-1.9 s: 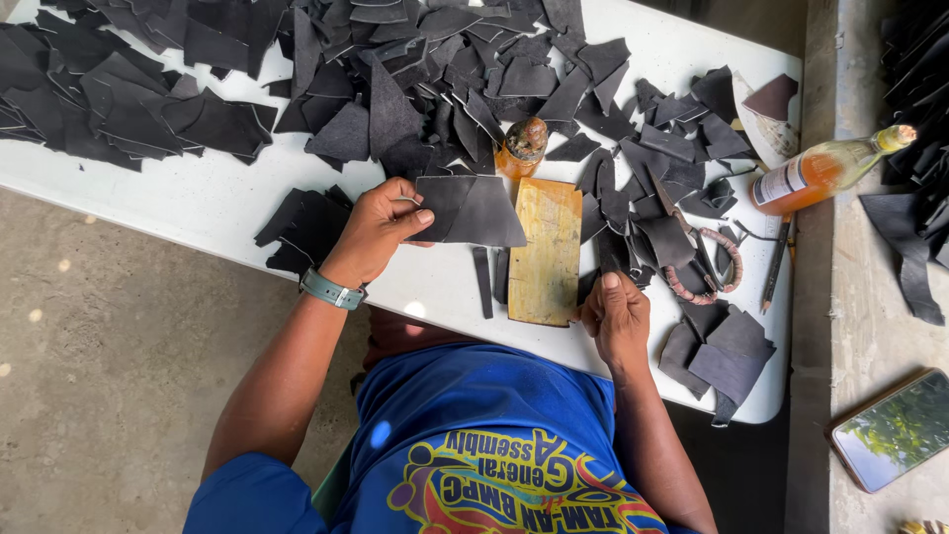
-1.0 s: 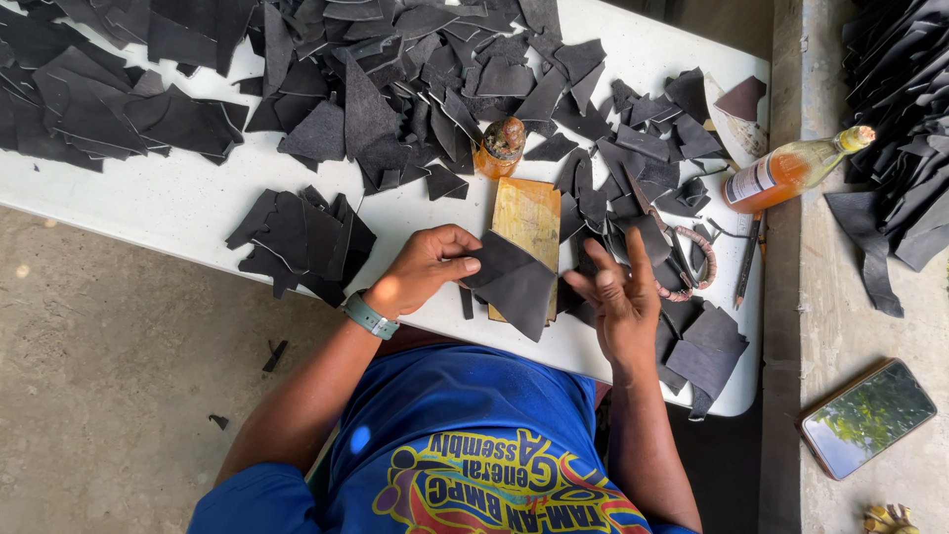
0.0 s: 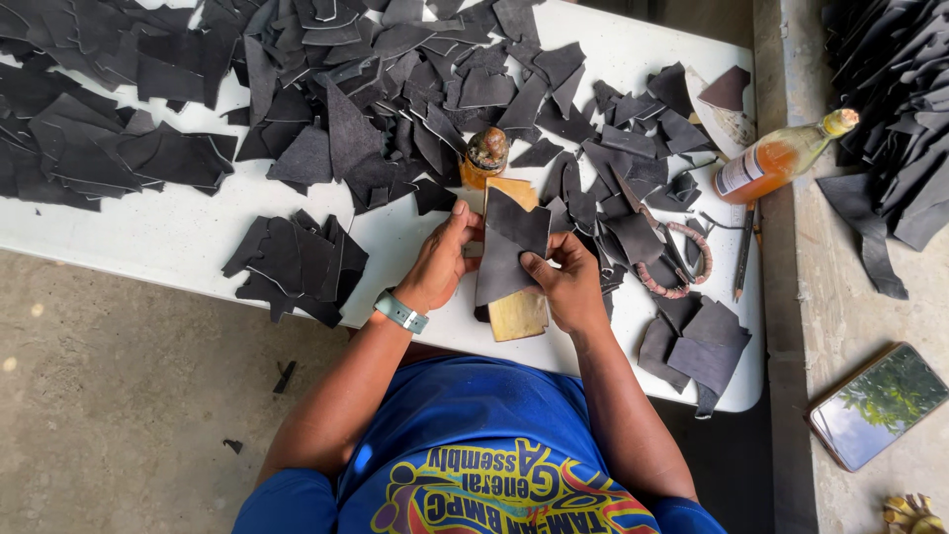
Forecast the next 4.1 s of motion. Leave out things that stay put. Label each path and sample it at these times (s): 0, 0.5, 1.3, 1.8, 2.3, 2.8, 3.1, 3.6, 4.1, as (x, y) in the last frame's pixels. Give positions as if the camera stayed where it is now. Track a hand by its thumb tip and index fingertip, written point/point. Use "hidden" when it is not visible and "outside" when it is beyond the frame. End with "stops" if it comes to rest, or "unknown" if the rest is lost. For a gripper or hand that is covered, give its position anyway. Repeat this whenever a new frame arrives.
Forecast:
yellowish rectangular template board: (513, 260) (515, 251) (558, 243) (611, 234) (578, 250) (432, 219) (427, 231) (458, 246) (456, 252)
large notched black leather piece: (512, 246) (499, 251) (537, 244) (591, 231) (562, 251) (415, 230) (411, 240) (440, 253) (441, 259)
dark pencil: (743, 254) (743, 254) (743, 254) (743, 254) (743, 254) (748, 228) stops
left hand: (458, 204)/(491, 226) (496, 238)/(495, 221) (533, 235)/(534, 205) (479, 215)/(462, 205) (540, 253)/(549, 222) (431, 222)/(432, 206) (423, 234)/(424, 213) (453, 246)/(456, 233) (451, 251)/(454, 240)
right hand: (526, 256)/(535, 249) (514, 259)/(533, 239) (560, 247)/(566, 209) (612, 244)/(623, 212) (581, 255)/(600, 216) (765, 251)/(748, 264) (779, 260)/(759, 258) (690, 258)/(692, 278) (615, 263)/(608, 245)

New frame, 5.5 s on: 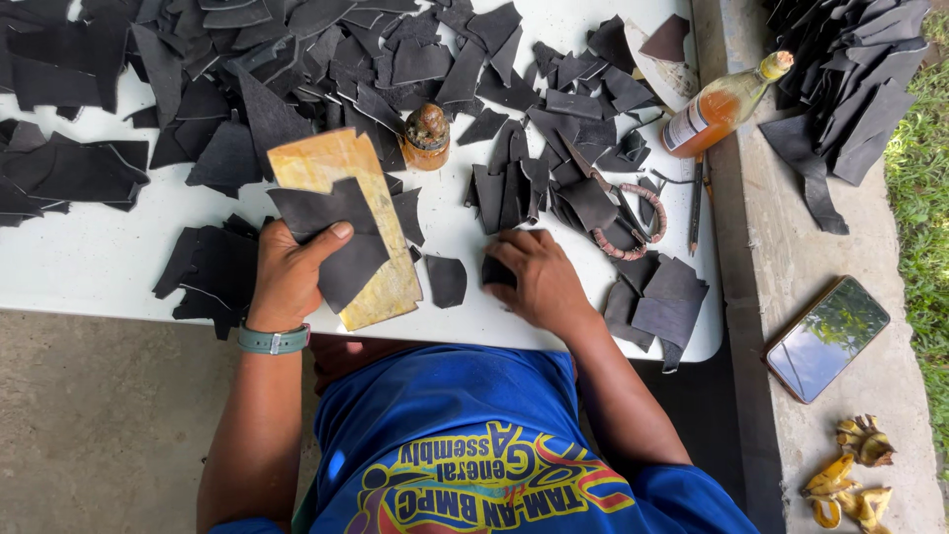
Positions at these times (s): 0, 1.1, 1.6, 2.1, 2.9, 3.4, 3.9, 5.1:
yellowish rectangular template board: (347, 228) (367, 234) (367, 234) (367, 237) (372, 241) (385, 246) (413, 253) (424, 246)
large notched black leather piece: (335, 239) (354, 243) (355, 243) (355, 246) (360, 249) (373, 252) (401, 259) (409, 253)
squarish black leather scrap: (587, 203) (587, 203) (587, 203) (587, 203) (551, 231) (519, 248) (495, 236) (467, 246)
pointed black leather scrap: (519, 193) (530, 204) (501, 282) (480, 281) stops
left hand: (348, 231)/(346, 208) (367, 236)/(365, 212) (367, 238)/(367, 216) (369, 239)/(367, 217) (372, 243)/(370, 222) (386, 246)/(387, 226) (412, 252)/(415, 236) (419, 245)/(422, 228)
right hand: (489, 292)/(487, 248) (544, 210)/(547, 201) (526, 294)/(520, 273) (519, 264)/(542, 233) (561, 229)/(560, 217) (527, 252)/(520, 222) (506, 243)/(503, 211) (470, 255)/(469, 215)

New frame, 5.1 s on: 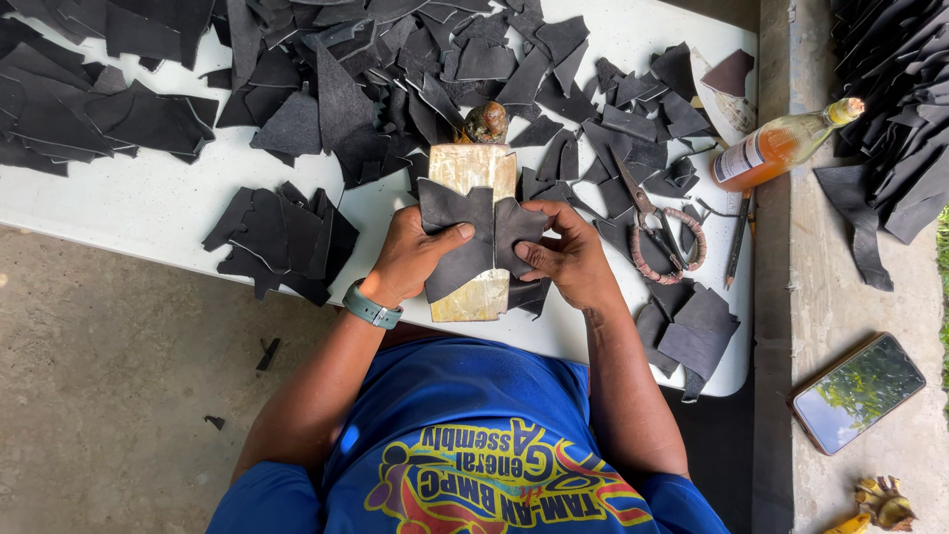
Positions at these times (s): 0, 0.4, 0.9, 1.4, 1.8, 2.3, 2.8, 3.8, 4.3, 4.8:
yellowish rectangular template board: (472, 233) (467, 230) (468, 233) (486, 221) (486, 220) (507, 203) (461, 201) (333, 180) (344, 201) (365, 208)
large notched black leather piece: (457, 237) (454, 235) (461, 226) (482, 206) (482, 205) (496, 196) (445, 203) (323, 194) (329, 208) (352, 213)
squarish black leather scrap: (519, 237) (511, 235) (492, 271) (494, 264) (494, 262) (545, 230) (612, 251) hidden hidden hidden
left hand: (468, 230)/(472, 215) (466, 228)/(467, 213) (475, 236)/(474, 216) (495, 219)/(495, 183) (495, 218)/(495, 186) (511, 202)/(514, 177) (457, 201)/(460, 186) (336, 187)/(333, 164) (340, 198)/(337, 173) (364, 208)/(369, 186)
right hand: (516, 248)/(521, 208) (570, 213)/(533, 206) (574, 222)/(527, 241) (588, 219)/(528, 234) (596, 218)/(534, 230) (558, 247)/(564, 239) (622, 255)/(630, 230) (567, 230)/(570, 218) (525, 268)/(528, 235) (583, 220)/(575, 205)

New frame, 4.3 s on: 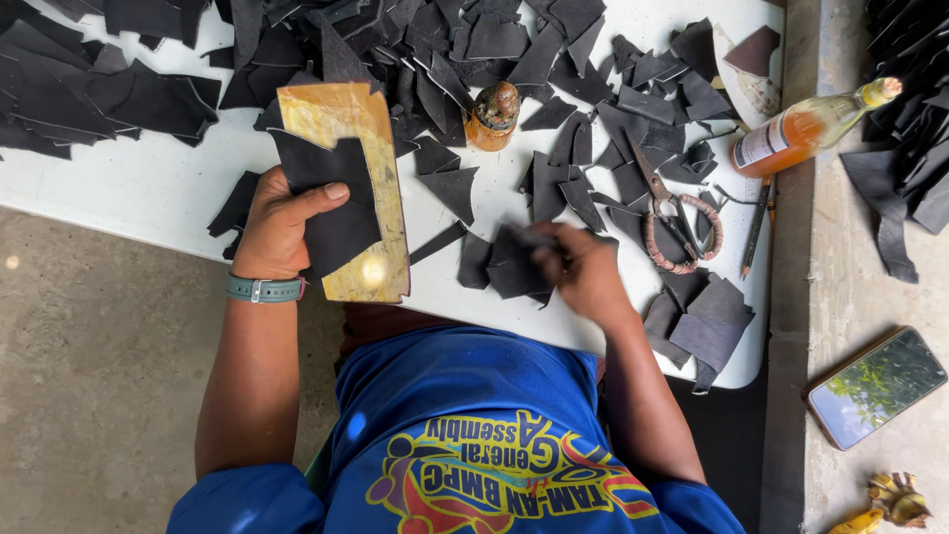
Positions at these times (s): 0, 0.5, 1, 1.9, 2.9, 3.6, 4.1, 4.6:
yellowish rectangular template board: (346, 193) (367, 201) (391, 211) (397, 217) (397, 216) (421, 214) (435, 213) (466, 210)
large notched black leather piece: (331, 200) (354, 206) (379, 219) (384, 223) (382, 222) (409, 220) (423, 218) (454, 216)
scissors with wrapped handles: (667, 209) (667, 209) (667, 209) (667, 209) (743, 162) (763, 180) stops
curved triangular black leather scrap: (581, 203) (572, 209) (517, 192) (495, 188) stops
small angular black leather scrap: hidden hidden hidden (532, 238) (598, 253) (598, 253) (598, 253) hidden
small tapered black leather scrap: hidden hidden hidden hidden (626, 129) (594, 118) (571, 110) (510, 208)
left hand: (341, 190)/(339, 164) (367, 201)/(372, 177) (391, 211)/(396, 187) (398, 218)/(403, 195) (395, 219)/(400, 194) (425, 213)/(427, 192) (433, 213)/(438, 195) (466, 206)/(469, 190)
right hand: (532, 262)/(536, 228) (594, 212)/(585, 197) (542, 217)/(543, 190) (540, 224)/(542, 219) (722, 219)/(741, 177) (585, 143)/(581, 116) (589, 120)/(584, 127) (530, 224)/(526, 214)

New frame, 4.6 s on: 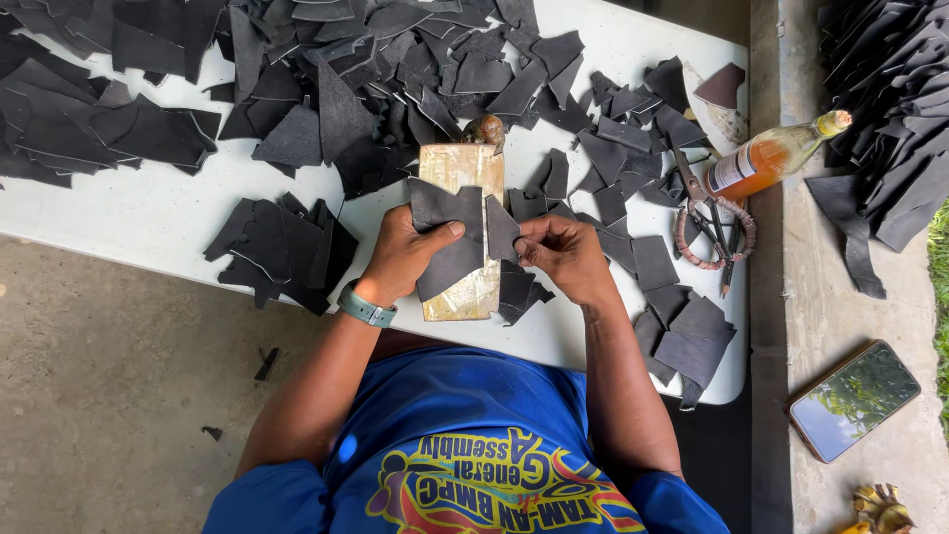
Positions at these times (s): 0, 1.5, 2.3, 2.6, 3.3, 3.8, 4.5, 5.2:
yellowish rectangular template board: (460, 231) (421, 227) (424, 233) stops
large notched black leather piece: (448, 237) (409, 233) (413, 239) stops
small tapered black leather scrap: (501, 230) (548, 300) stops
narrow rectangular black leather scrap: (623, 135) (623, 135) (623, 135) (623, 135) (623, 135) (670, 154) (759, 179) (661, 207)
left hand: (459, 228)/(462, 213) (424, 228)/(423, 206) (429, 232)/(429, 212) stops
right hand: (520, 245)/(517, 235) (624, 210)/(631, 204) (651, 246)/(656, 228) (675, 231)/(678, 219) (634, 164)/(652, 146) (662, 173)/(671, 173) (748, 176)/(732, 183) (670, 144)/(686, 132)

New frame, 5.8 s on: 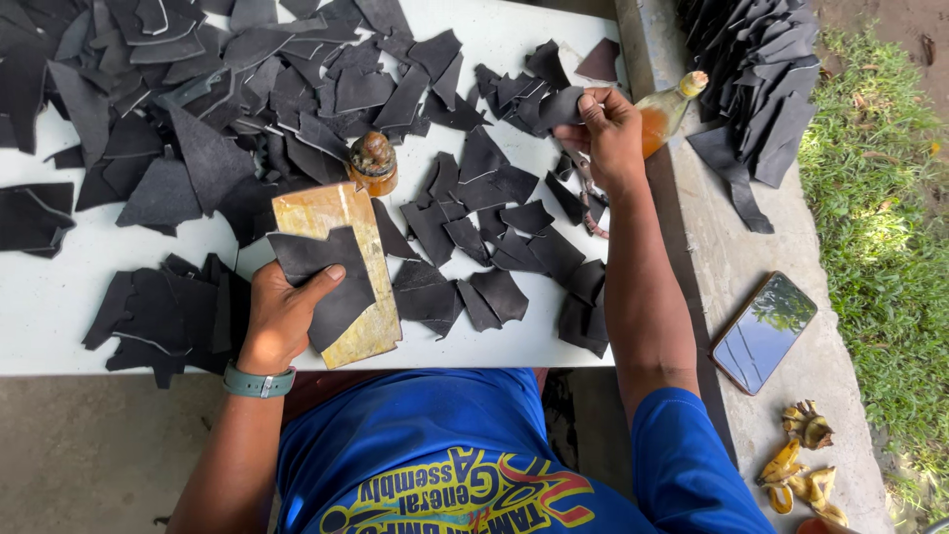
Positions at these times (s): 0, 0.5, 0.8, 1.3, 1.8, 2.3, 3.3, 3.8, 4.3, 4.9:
small rounded black leather scrap: (560, 108) (537, 146) hidden hidden hidden hidden hidden hidden hidden hidden
four-sided black leather scrap: hidden hidden hidden hidden hidden hidden (545, 126) (539, 144) (571, 123) (586, 105)
right hand: (586, 98)/(580, 102) (534, 147)/(540, 124) (475, 168)/(506, 141) (541, 158)/(540, 145) (488, 189)/(492, 159) (565, 140)/(568, 103) (562, 159)/(556, 139) (548, 159)/(555, 159) (575, 138)/(582, 140) (581, 145)/(598, 125)

